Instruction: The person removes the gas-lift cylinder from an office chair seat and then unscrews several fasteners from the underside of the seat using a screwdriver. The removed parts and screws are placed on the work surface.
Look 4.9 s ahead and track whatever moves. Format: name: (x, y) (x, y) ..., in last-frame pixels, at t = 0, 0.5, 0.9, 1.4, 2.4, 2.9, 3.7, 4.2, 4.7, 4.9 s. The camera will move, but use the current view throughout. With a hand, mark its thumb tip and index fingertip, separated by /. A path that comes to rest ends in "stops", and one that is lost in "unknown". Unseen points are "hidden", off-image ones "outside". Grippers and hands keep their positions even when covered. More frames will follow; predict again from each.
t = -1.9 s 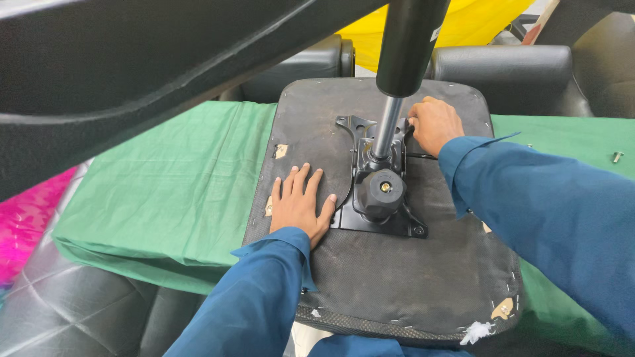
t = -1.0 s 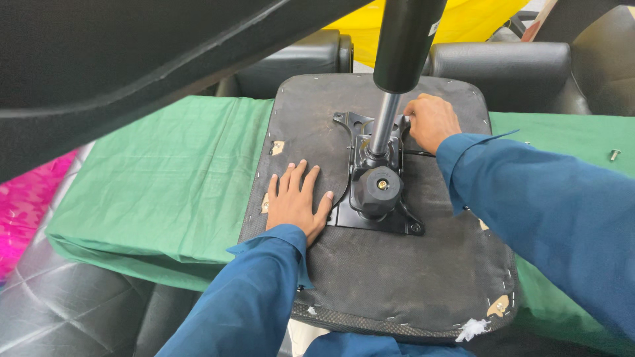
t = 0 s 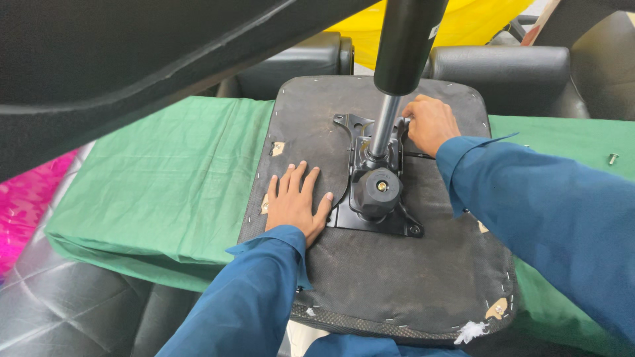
small silver screw: (406, 120) (406, 120) (405, 121) (407, 121) hidden hidden (406, 121) (427, 125) (458, 130) (489, 132)
right hand: (414, 118)/(404, 116) (411, 121)/(407, 115) (414, 120)/(405, 115) (413, 119)/(406, 117) (411, 119)/(409, 110) (409, 120)/(410, 117) (418, 116)/(408, 112) (416, 104)/(424, 101) (457, 143)/(454, 137) (483, 141)/(482, 136)

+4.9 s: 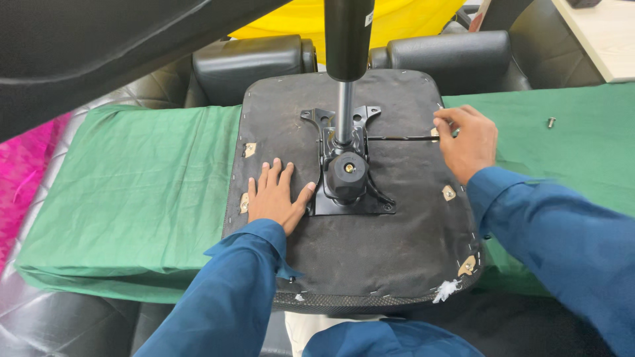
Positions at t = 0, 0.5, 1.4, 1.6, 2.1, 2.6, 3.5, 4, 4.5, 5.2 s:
gas-lift cylinder with chair base and mounting plate: (345, 81) (345, 81) (345, 81) (345, 81) (345, 81) (349, 66) (239, 29) (91, 64) (78, 114) (68, 117)
small silver screw: (440, 108) (441, 142) (498, 180) (501, 183) (496, 183) (490, 183) stops
left hand: (312, 187)/(288, 163) (313, 189)/(288, 163) (314, 188)/(290, 164) (314, 188)/(289, 164) (310, 176)/(289, 160) (392, 55)/(353, 35) (265, 4)/outside (97, 39)/(74, 16) (55, 58)/(44, 38) (45, 63)/(26, 47)
right hand: (437, 120)/(436, 115) (440, 154)/(441, 146) (495, 192)/(500, 184) (494, 195)/(496, 185) (479, 166)/(482, 160) (363, 198)/(369, 159) (322, 147)/(332, 126) (289, 158)/(296, 136) (264, 175)/(270, 149) (275, 203)/(280, 161)

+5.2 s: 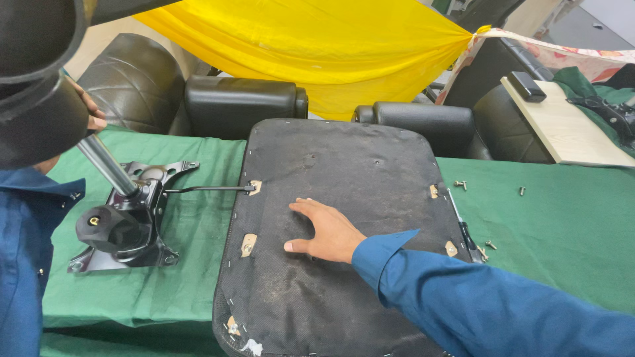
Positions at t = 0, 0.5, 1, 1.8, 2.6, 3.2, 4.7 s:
gas-lift cylinder with chair base and mounting plate: (85, 141) (63, 131) (62, 133) (15, 139) stops
black-handled screwdriver: (463, 226) (463, 226) (463, 226) (463, 226) (463, 226) (463, 226) (491, 207)
left hand: (69, 81)/(48, 61) (72, 91)/(42, 75) (60, 110)/(7, 95) (187, 222)/(177, 237) (267, 222)/(226, 202) stops
right hand: (287, 248)/(293, 205) (292, 261)/(294, 208) (295, 259)/(297, 210) (317, 238)/(319, 197) (425, 228)/(440, 213) (418, 233)/(432, 215) (506, 207)/(513, 207)

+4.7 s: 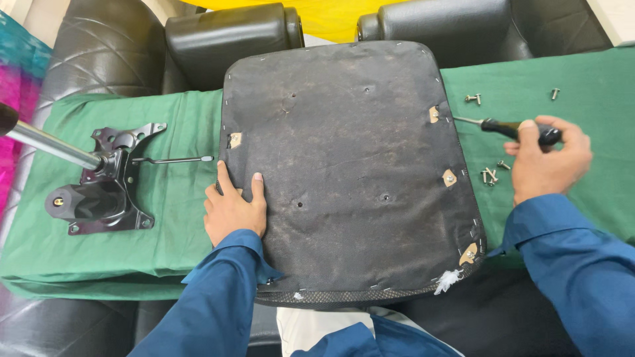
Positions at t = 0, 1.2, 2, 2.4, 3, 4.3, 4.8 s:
black-handled screwdriver: (504, 128) (488, 66) (473, 62) (466, 61) stops
right hand: (528, 124)/(537, 123) (483, 65)/(528, 26) (466, 52)/(497, 18) (467, 37)/(481, 12) (483, 31)/(493, 13) (486, 19)/outside (489, 31)/(492, 8)

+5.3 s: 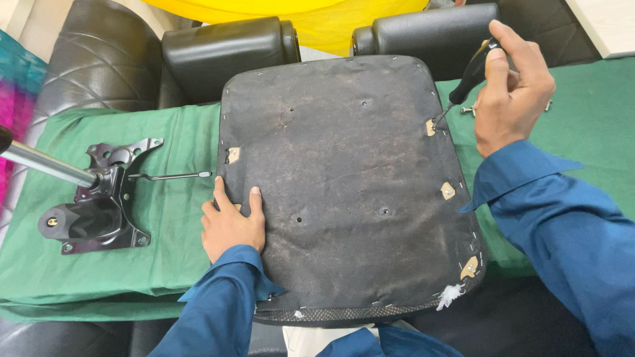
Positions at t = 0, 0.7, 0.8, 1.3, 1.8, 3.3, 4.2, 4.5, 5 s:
right hand: (495, 54)/(493, 32) (485, 38)/(493, 21) (491, 38)/(495, 15) (485, 40)/(494, 20) (495, 52)/(504, 27) (489, 49)/(493, 23) (489, 42)/(492, 16) (489, 38)/(500, 17) (504, 35)/(509, 21)

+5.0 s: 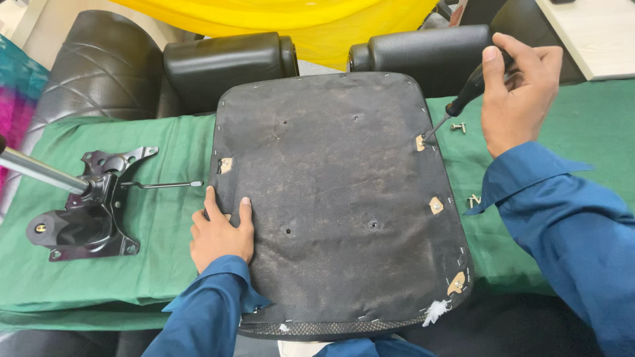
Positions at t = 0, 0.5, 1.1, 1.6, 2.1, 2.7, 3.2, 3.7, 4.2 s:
black-handled screwdriver: (465, 96) (458, 92) (446, 94) (444, 96) (454, 96) (458, 93) (457, 92) (446, 94) (440, 96)
right hand: (491, 50)/(496, 37) (478, 45)/(478, 42) (461, 55)/(463, 36) (460, 59)/(459, 46) (481, 61)/(480, 47) (489, 55)/(486, 42) (487, 52)/(486, 34) (467, 56)/(462, 42) (456, 61)/(453, 40)

